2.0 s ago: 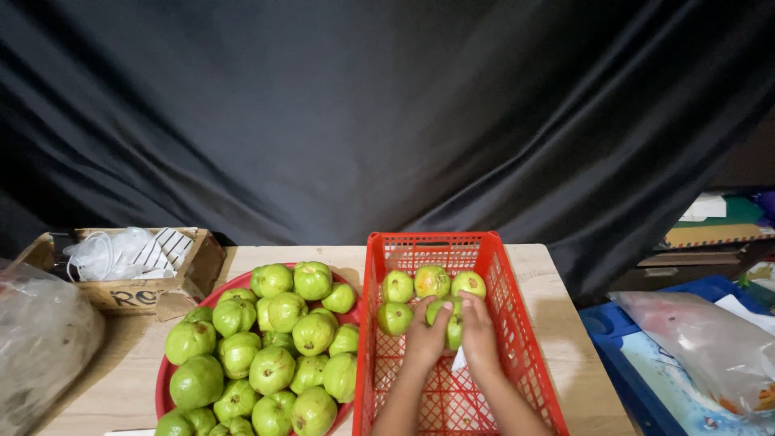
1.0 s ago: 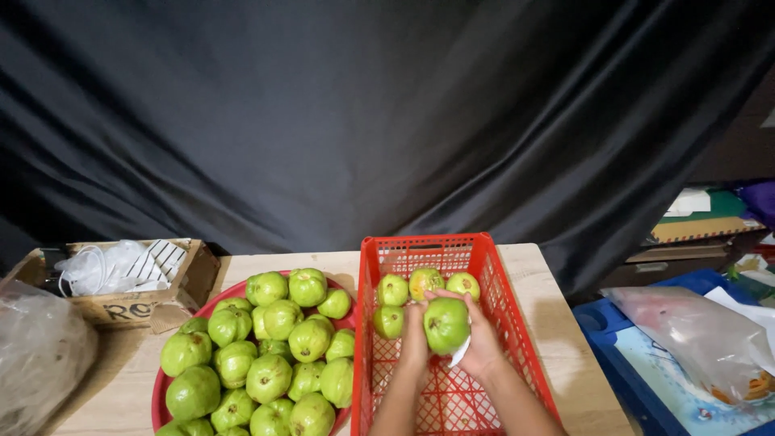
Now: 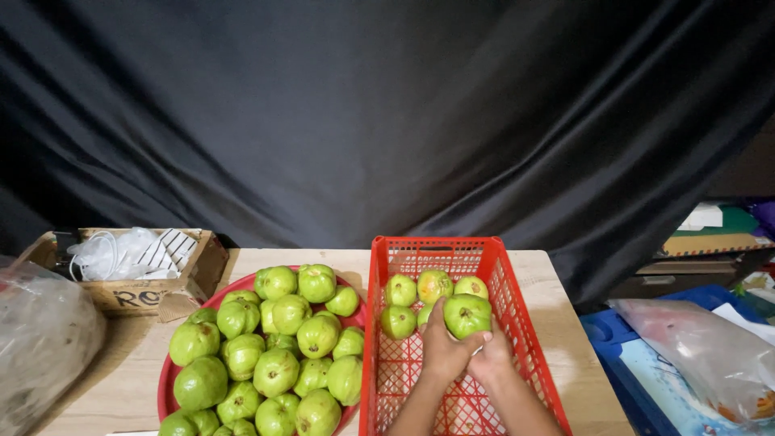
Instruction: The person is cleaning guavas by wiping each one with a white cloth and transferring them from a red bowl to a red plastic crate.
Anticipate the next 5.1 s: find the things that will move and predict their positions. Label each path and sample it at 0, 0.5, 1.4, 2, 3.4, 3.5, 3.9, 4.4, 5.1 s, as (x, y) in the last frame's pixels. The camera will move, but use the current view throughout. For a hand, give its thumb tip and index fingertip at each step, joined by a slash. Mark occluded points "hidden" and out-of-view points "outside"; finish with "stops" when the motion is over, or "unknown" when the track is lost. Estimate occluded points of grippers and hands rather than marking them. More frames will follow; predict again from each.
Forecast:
ridged green guava: (467, 316) (474, 312) (475, 316) (450, 311) (463, 323) (468, 318) (466, 324) (463, 341) (481, 331)
small crumpled white tissue: (478, 349) (478, 348) (475, 353) (467, 340) (478, 348) (481, 339) (481, 350) (477, 359) (507, 356)
left hand: (487, 336)/(441, 298) (477, 320)/(465, 295) (482, 325)/(458, 296) (473, 316)/(444, 302) (435, 295)/(450, 306) (459, 301)/(449, 301) (483, 337)/(461, 302) (466, 374)/(469, 306) (485, 362)/(477, 300)
right hand: (489, 311)/(466, 306) (495, 296)/(456, 297) (498, 296)/(462, 293) (479, 299)/(467, 290) (486, 301)/(465, 298) (499, 305)/(482, 298) (499, 307)/(484, 308) (476, 301)/(470, 314) (489, 295)/(467, 301)

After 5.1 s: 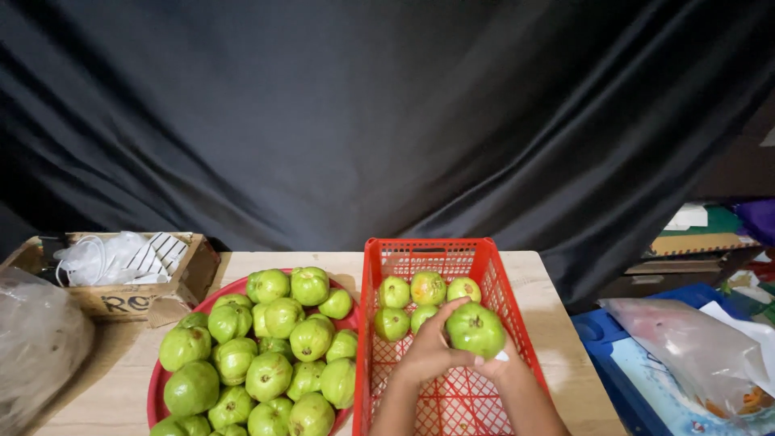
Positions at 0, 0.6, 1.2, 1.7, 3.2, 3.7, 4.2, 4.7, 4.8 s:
ridged green guava: (475, 331) (452, 307) (411, 312) (402, 289) (398, 271) stops
smooth darker green guava: (191, 389) (191, 389) (191, 389) (191, 389) (191, 389) (191, 389) (195, 385) (259, 334) (304, 309)
small crumpled white tissue: (500, 356) (470, 336) (457, 338) (425, 352) (435, 355) (423, 351) (262, 366) (339, 309) (380, 295)
left hand: (479, 362)/(470, 300) (468, 325)/(427, 289) (430, 320)/(384, 297) (420, 298)/(382, 275) (361, 319)/(364, 329) (211, 387)/(132, 407) (224, 384)/(167, 383) (284, 349)/(234, 324) (322, 329)/(280, 298)
right hand: (482, 295)/(461, 301) (483, 301)/(439, 302) (477, 308)/(449, 313) (419, 342)/(416, 356) (420, 341)/(420, 328) (407, 339)/(405, 331) (241, 361)/(247, 345) (344, 281)/(335, 274) (388, 283)/(384, 260)

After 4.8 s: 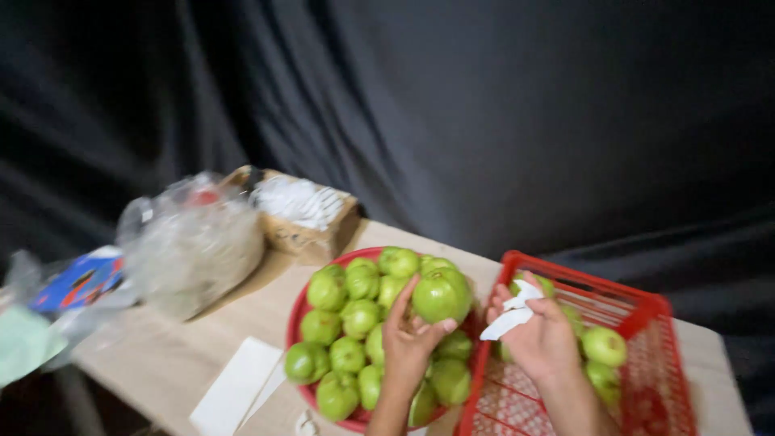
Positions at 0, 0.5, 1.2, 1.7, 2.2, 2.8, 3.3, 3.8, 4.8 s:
smooth darker green guava: (441, 296) (592, 354) (585, 372) (578, 360) (548, 352) (542, 356) (568, 358) (569, 348) (584, 360)
small crumpled white tissue: (513, 310) (619, 373) (598, 364) (586, 356) (562, 341) (559, 359) (571, 364) (584, 369) hidden
left hand: (453, 321)/(419, 277) (575, 329)/(588, 333) (577, 341)/(591, 351) (563, 339)/(571, 351) (561, 343)/(569, 351) (523, 319)/(534, 341) (545, 331)/(559, 335) (544, 328)/(565, 329) (576, 330)/(592, 345)
right hand: (528, 301)/(528, 276) (605, 358)/(603, 356) (599, 328)/(581, 340) (566, 351)/(559, 329) (551, 334)/(543, 332) (553, 343)/(555, 321) (566, 326)/(565, 329) (572, 348)/(570, 319) (596, 356)/(591, 330)

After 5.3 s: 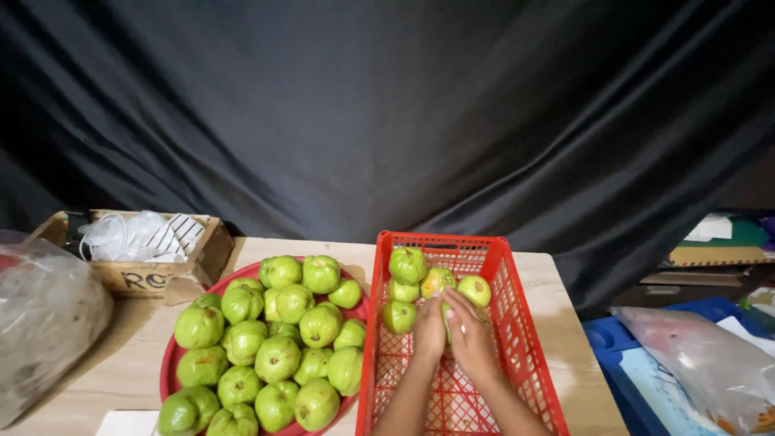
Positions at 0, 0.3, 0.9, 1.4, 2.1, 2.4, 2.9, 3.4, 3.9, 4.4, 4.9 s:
smooth darker green guava: (448, 320) (464, 342) (453, 332) (468, 343) (461, 332) (465, 330) (451, 351) (451, 346) (459, 323) (446, 323) (444, 325)
small crumpled white tissue: hidden (485, 344) (470, 328) (485, 354) (476, 336) (472, 328) (465, 315) (445, 305) (390, 295) outside outside
left hand: (435, 292)/(453, 303) (472, 319)/(480, 317) (439, 304)/(452, 315) (466, 314)/(470, 317) (451, 305)/(458, 302) (440, 304)/(446, 302) (467, 323)/(464, 318) (436, 300)/(430, 299) (376, 295)/(369, 296) outside outside
right hand: (449, 313)/(442, 291) (473, 304)/(456, 300) (459, 311)/(451, 298) (474, 312)/(466, 311) (481, 303)/(456, 303) (500, 302)/(456, 302) (474, 297)/(451, 300) (452, 309)/(438, 306) (474, 292)/(442, 297) (453, 291)/(430, 301) (452, 296)/(425, 303)

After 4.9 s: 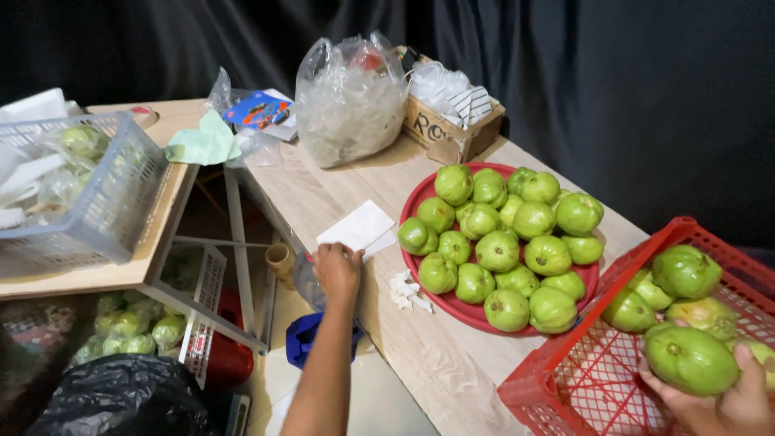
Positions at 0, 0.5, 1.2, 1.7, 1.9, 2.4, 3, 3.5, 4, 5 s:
smooth darker green guava: (690, 360) (690, 360) (690, 358) (695, 362) (694, 358) (696, 360) (719, 381) (738, 375) (730, 356) (705, 350)
white tissue sheet: (356, 228) (360, 224) (371, 200) (372, 151) (389, 139) (695, 266) outside outside (742, 344) (683, 332)
left hand: (362, 252)/(350, 257) (343, 255)/(352, 257) (345, 171)/(344, 180) (348, 132)/(349, 141) (374, 123)/(374, 133) (684, 248)/(675, 255) outside (772, 379)/(754, 323) (738, 324)/(740, 326) (659, 308)/(680, 322)
right hand: (743, 343)/(676, 321) (738, 342)/(676, 323) (660, 383)/(736, 350) (747, 344)/(685, 327) (745, 348)/(692, 324) (757, 357)/(707, 335) outside/(733, 342) outside/(747, 342) outside/(764, 370) (705, 364)/(755, 347)

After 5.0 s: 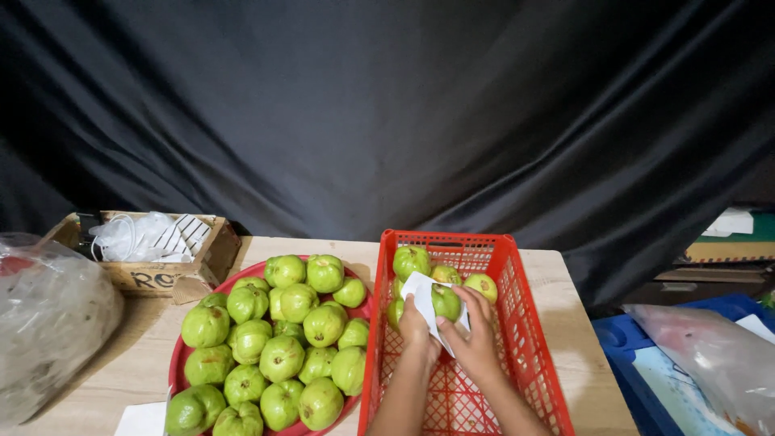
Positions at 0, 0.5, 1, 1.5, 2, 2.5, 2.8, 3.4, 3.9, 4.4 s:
smooth darker green guava: (443, 305) (455, 301) (462, 319) (450, 311) (440, 314) (442, 308) (449, 306) (448, 322) (457, 322) (449, 315)
white tissue sheet: (425, 305) (429, 307) (441, 302) (444, 305) (420, 298) (414, 292) (446, 297) (418, 291) stops
left hand: (411, 295)/(427, 293) (411, 295)/(424, 302) (426, 286)/(444, 295) (455, 295)/(441, 286) (410, 293)/(421, 292) (396, 285)/(409, 280) (455, 297)/(440, 273) (406, 283)/(415, 278) (405, 289)/(414, 287) (403, 289)/(413, 286)
right hand: (442, 320)/(454, 288) (462, 297)/(463, 289) (466, 300)/(468, 302) (471, 296)/(456, 286) (455, 304)/(452, 310) (449, 307)/(452, 294) (459, 307)/(457, 284) (466, 302)/(454, 293) (475, 298)/(454, 294) (453, 316)/(450, 290)

